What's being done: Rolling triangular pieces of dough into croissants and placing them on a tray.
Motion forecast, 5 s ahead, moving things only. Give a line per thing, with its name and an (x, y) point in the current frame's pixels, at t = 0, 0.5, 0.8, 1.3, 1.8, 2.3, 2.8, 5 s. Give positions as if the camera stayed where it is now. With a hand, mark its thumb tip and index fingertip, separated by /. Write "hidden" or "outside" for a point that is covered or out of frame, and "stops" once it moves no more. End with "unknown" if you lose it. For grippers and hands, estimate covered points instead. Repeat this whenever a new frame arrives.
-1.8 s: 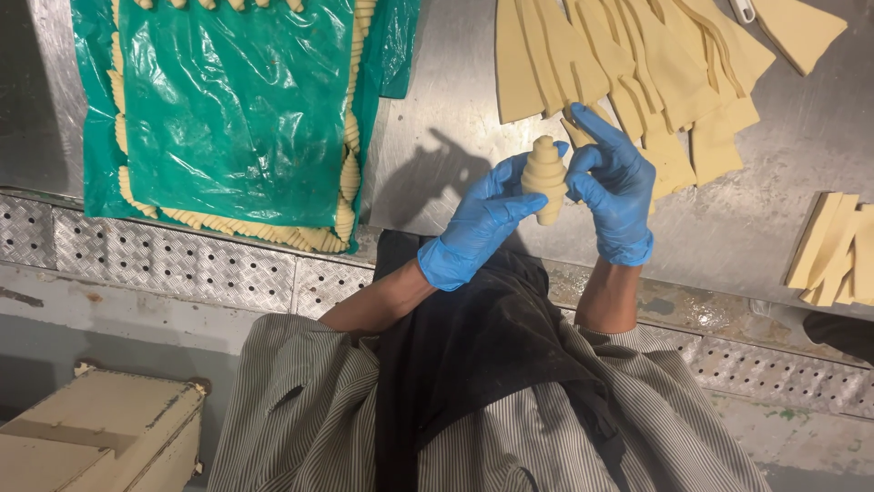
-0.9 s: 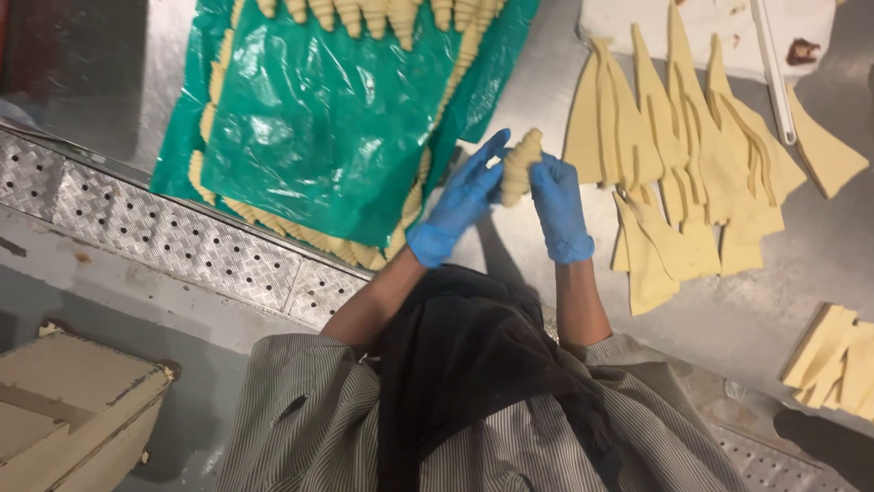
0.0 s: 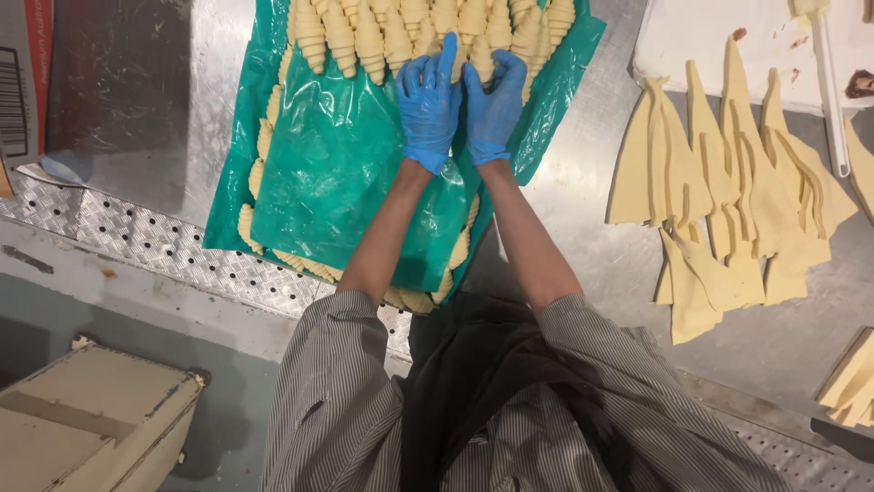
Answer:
rolled dough croissant: (460, 57) (485, 72) stops
triangular piece of croissant dough: (707, 273) (707, 273) (707, 273) (726, 296) (721, 298) (586, 238) (541, 259) (572, 216)
left hand: (458, 78)/(452, 39) (501, 165)/(507, 145) (537, 250)/(565, 236) (573, 312)/(606, 281) (577, 285)/(581, 261) (541, 253)/(546, 234) (538, 282)/(529, 256) (557, 301)/(559, 256)
right hand: (469, 65)/(498, 50) (599, 186)/(597, 178) (684, 318)/(688, 317) (708, 299)/(723, 315) (726, 288)/(748, 288) (576, 285)/(590, 254) (554, 227)/(535, 225) unknown

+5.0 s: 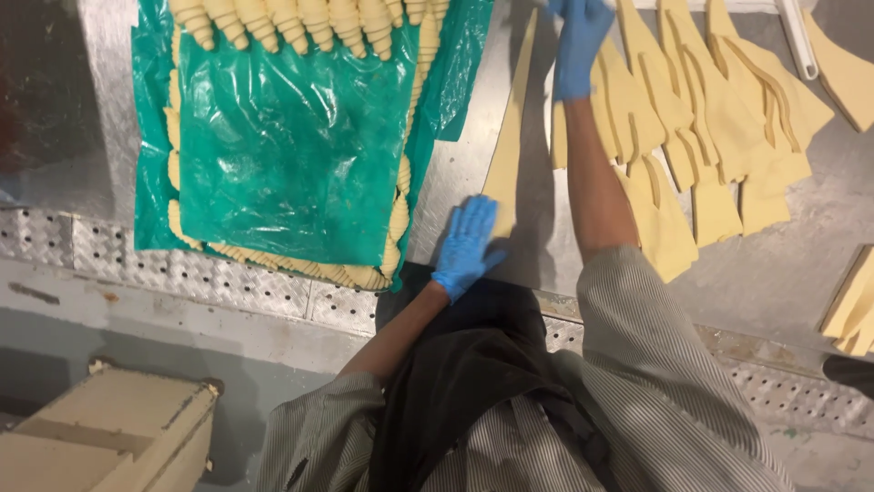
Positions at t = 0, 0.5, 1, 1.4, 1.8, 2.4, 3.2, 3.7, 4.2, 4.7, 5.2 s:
triangular piece of croissant dough: (507, 157) (523, 168) (520, 168) (520, 165) (519, 163) (518, 157) (520, 164) stops
left hand: (506, 252)/(498, 203) (511, 263)/(490, 201) (505, 277)/(498, 220) (510, 269)/(506, 208) (507, 269)/(508, 203) (512, 265)/(507, 197) (514, 270)/(514, 201) (513, 209)/(514, 170) (504, 182)/(511, 168) (510, 180)/(517, 160) (513, 183)/(525, 148)

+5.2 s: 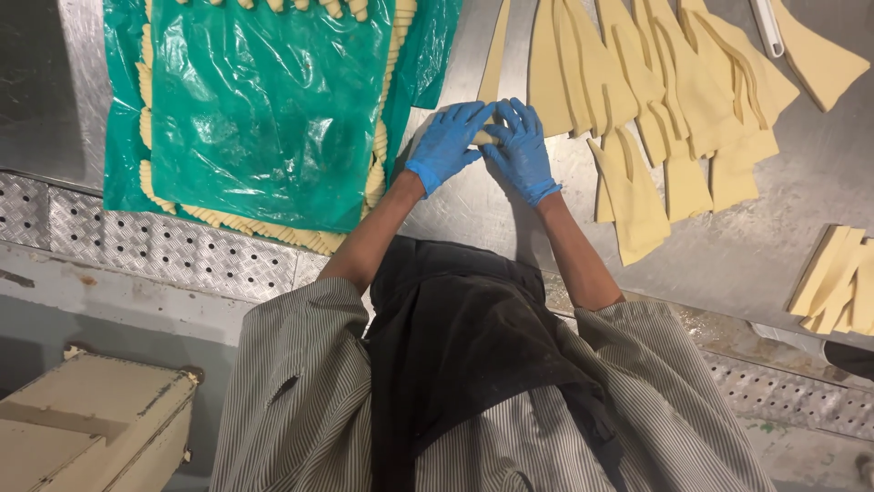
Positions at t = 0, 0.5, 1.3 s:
triangular piece of croissant dough: (485, 133) (497, 126) (547, 198)
left hand: (478, 149)/(488, 109) (493, 130)/(496, 105) (536, 208)/(547, 172)
right hand: (485, 147)/(487, 125) (500, 142)/(553, 82) (549, 222)/(563, 141)

